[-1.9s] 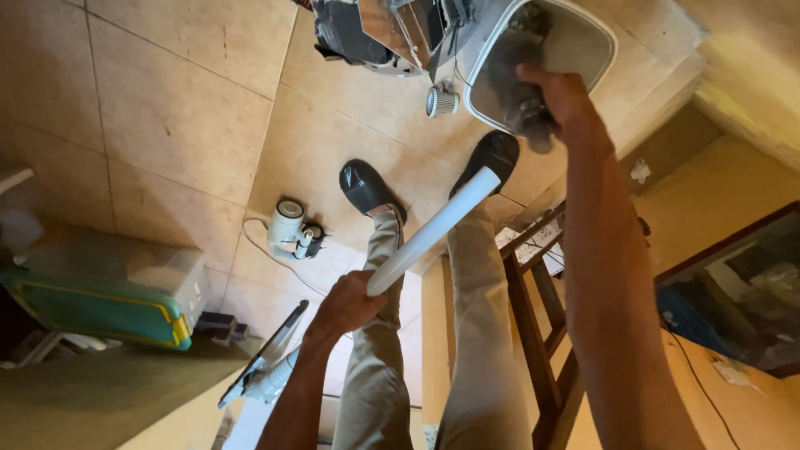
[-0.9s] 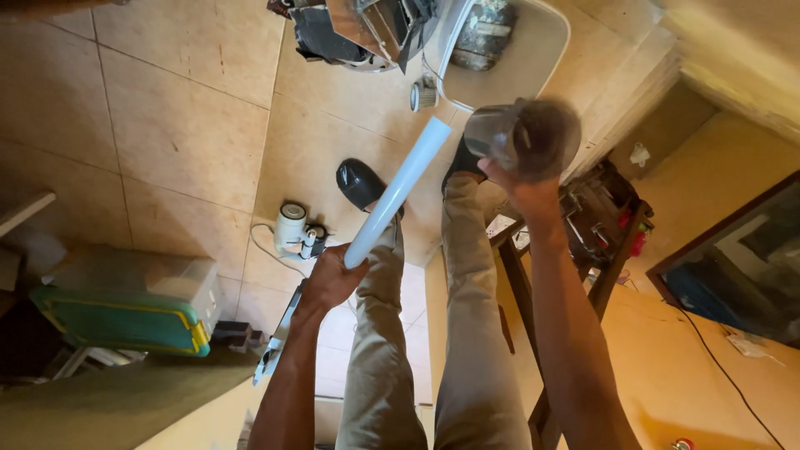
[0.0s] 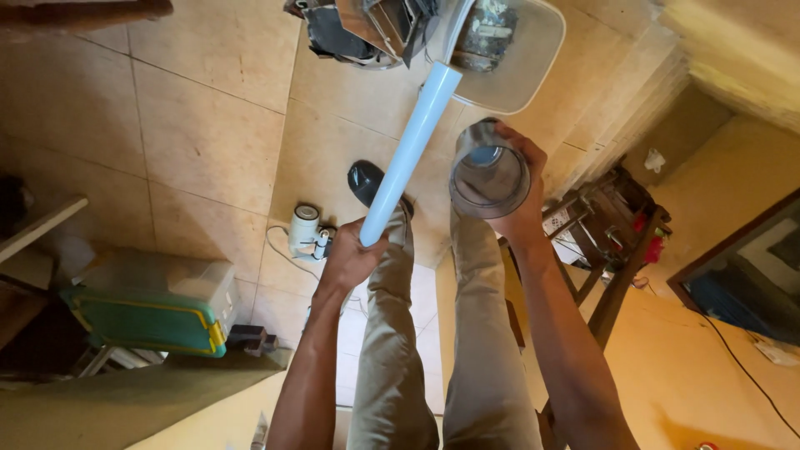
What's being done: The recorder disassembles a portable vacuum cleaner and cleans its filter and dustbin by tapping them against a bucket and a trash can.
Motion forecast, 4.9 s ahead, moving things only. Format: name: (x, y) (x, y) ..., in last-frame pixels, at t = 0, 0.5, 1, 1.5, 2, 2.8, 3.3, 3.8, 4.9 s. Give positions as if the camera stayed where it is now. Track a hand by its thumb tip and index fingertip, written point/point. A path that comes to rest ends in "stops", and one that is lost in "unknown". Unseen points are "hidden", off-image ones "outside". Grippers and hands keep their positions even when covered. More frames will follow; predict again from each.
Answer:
pale blue vacuum wand with floor head: (372, 231) (370, 237) (370, 238) (366, 231) (366, 229) (368, 228) (363, 231) (365, 236) (347, 292)
translucent grey vacuum dustbin: (489, 171) (511, 85) (485, 55) (484, 61) (486, 62) (509, 94) (524, 157) (553, 143) (477, 75)
left hand: (384, 238)/(384, 239) (380, 247)/(380, 244) (376, 250)/(377, 239) (370, 242)/(372, 222) (374, 239)/(375, 228) (374, 242)/(378, 221) (371, 247)/(370, 246) (372, 250)/(376, 244) (353, 307)/(350, 294)
right hand: (456, 187)/(515, 138) (502, 89)/(510, 86) (487, 97)/(524, 54) (497, 78)/(492, 59) (506, 87)/(500, 49) (524, 126)/(535, 109) (500, 163)/(519, 134) (522, 126)/(601, 87) (436, 138)/(435, 109)

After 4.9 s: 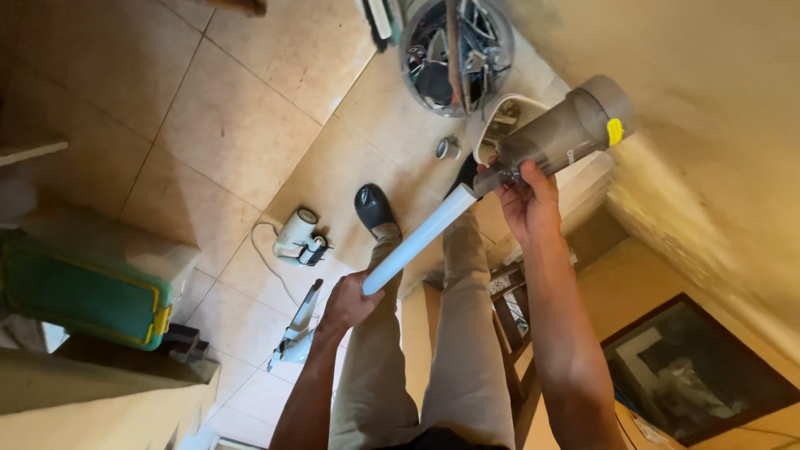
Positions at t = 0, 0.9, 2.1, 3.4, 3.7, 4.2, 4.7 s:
pale blue vacuum wand with floor head: (376, 280) (364, 286) (392, 308) (396, 310) (398, 308) (402, 299) (399, 301)
translucent grey vacuum dustbin: (562, 134) (599, 224) (658, 328) (729, 317) (651, 284) (691, 269) (604, 284)
left hand: (381, 293)/(377, 283) (361, 294)/(346, 280) (436, 310)/(418, 266) (446, 302)/(408, 252) (447, 295)/(408, 256) (441, 295)/(405, 255) (444, 300)/(444, 259)
right hand: (527, 164)/(521, 148) (519, 233)/(558, 214) (467, 397)/(501, 330) (500, 443)/(525, 300) (492, 390)/(528, 265) (482, 390)/(500, 300) (455, 415)/(479, 292)

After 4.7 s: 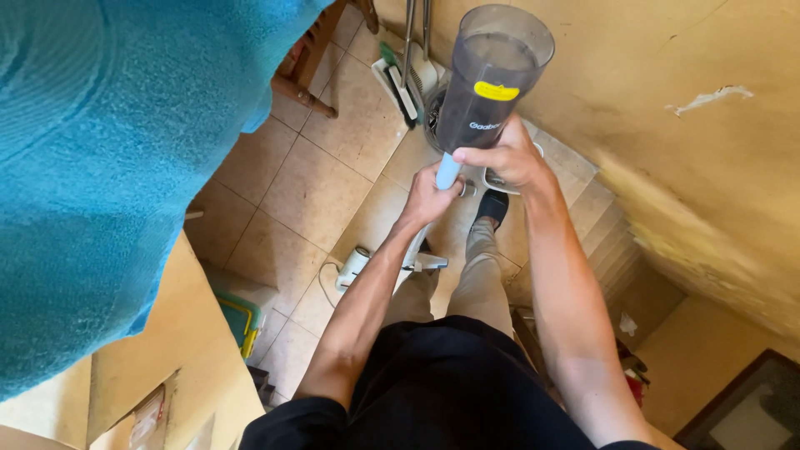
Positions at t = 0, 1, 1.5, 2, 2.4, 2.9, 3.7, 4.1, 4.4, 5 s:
pale blue vacuum wand with floor head: (440, 190) (427, 195) (380, 192) (376, 215) (384, 215) (383, 211) (384, 207) (394, 196) stops
translucent grey vacuum dustbin: (490, 85) (475, 118) (481, 190) (476, 240) (470, 236) (463, 229) (454, 226) (468, 215) stops
left hand: (463, 182)/(461, 164) (450, 182)/(452, 173) (425, 197)/(423, 191) (412, 242)/(411, 238) (415, 236)/(414, 233) (416, 233)/(415, 229) (414, 229)/(414, 219) (426, 224)/(426, 207) (461, 195)/(462, 185) (465, 189)/(472, 179)
right hand: (460, 157)/(462, 110) (453, 185)/(461, 139) (489, 222)/(487, 227) (515, 243)/(501, 242) (499, 230)/(491, 231) (471, 196)/(484, 197) (461, 194)/(477, 194) (462, 207)/(479, 204) (465, 206)/(484, 196) (473, 201)/(484, 191)

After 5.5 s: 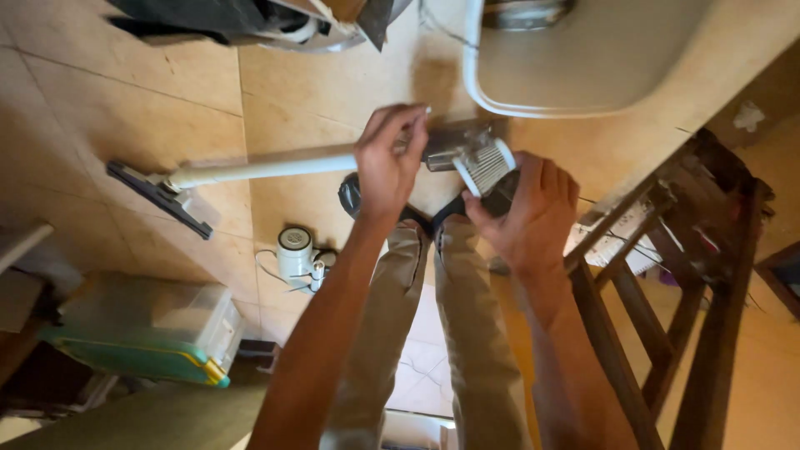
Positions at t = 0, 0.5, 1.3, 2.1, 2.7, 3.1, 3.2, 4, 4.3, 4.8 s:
small pleated cylindrical filter: (485, 166) (621, 148) (566, 46) (560, 25) (563, 27) (557, 48) (557, 53) (563, 22) (576, 26) (556, 34)
left hand: (424, 119)/(424, 104) (595, 43)/outside (539, 94)/(525, 4) (523, 84)/outside (505, 85)/outside (506, 89)/outside (506, 93)/outside (512, 78)/outside (541, 80)/outside (523, 75)/outside
right hand: (471, 192)/(516, 155) (562, 179)/(663, 143) (559, 96)/outside outside (603, 37)/outside (577, 55)/(572, 25) (577, 57)/(572, 32) (566, 53)/outside (553, 67)/outside (551, 72)/(572, 1)

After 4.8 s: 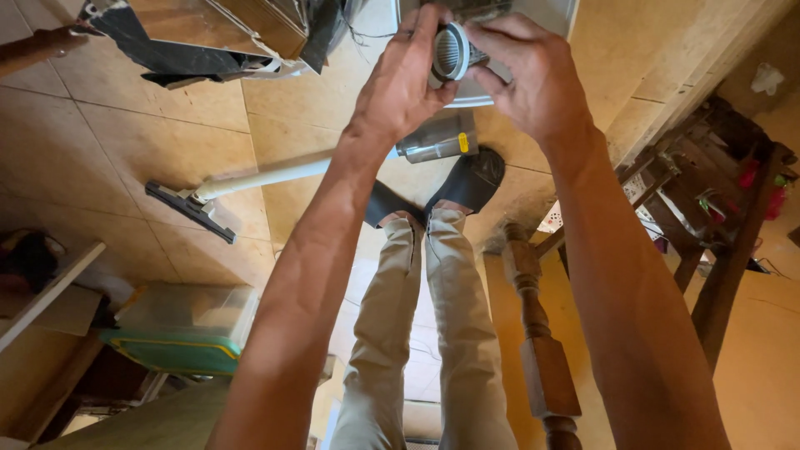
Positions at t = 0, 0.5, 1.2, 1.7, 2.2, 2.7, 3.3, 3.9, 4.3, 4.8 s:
small pleated cylindrical filter: (456, 53) (450, 53) (462, 49) (450, 53) (468, 38) (453, 56) (455, 61) (456, 46) (458, 28) hidden
white square trash can: (488, 35) (488, 35) (488, 35) (488, 35) (488, 35) (488, 35) (488, 35) (488, 35) (488, 35) (459, 7)
left hand: (452, 81)/(446, 17) (456, 81)/(438, 20) (434, 82)/(452, 10) (425, 86)/(440, 17) (434, 82)/(453, 9) (450, 94)/(437, 1) (444, 101)/(444, 34) (447, 89)/(426, 20) (447, 70)/(421, 8) (430, 92)/(419, 80)
right hand: (468, 78)/(467, 27) (478, 51)/(481, 52) (489, 44)/(466, 10) (478, 46)/(479, 50) (512, 22)/outside (476, 65)/(464, 14) (497, 44)/(492, 33) (503, 55)/(490, 30) (478, 15)/(480, 14) (423, 13)/outside

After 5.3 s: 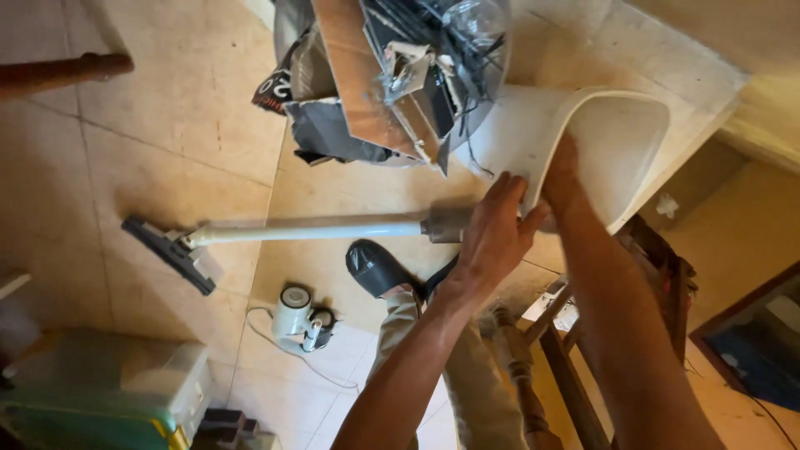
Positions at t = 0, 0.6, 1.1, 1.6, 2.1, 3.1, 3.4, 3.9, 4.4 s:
small pleated cylindrical filter: hidden hidden hidden (559, 158) (557, 165) (584, 208) (600, 221) (632, 231) (653, 262)
white square trash can: (575, 153) (580, 159) (586, 163) (572, 174) (572, 173) (565, 151) stops
left hand: (549, 206)/(534, 192) (563, 216)/(545, 194) (562, 219)/(544, 194) (516, 218)/(501, 208) (517, 221)/(503, 212) (436, 351)/(461, 300) (450, 402)/(461, 354) (496, 359)/(496, 322) (671, 278)/(626, 195)
right hand: (499, 161)/(521, 147) (534, 208)/(555, 198) (527, 145)/(549, 134) (543, 162)/(574, 156) (544, 168)/(574, 170) (587, 208)/(615, 221) (600, 225)/(632, 235) (620, 271)/(679, 229) (648, 300)/(699, 245)

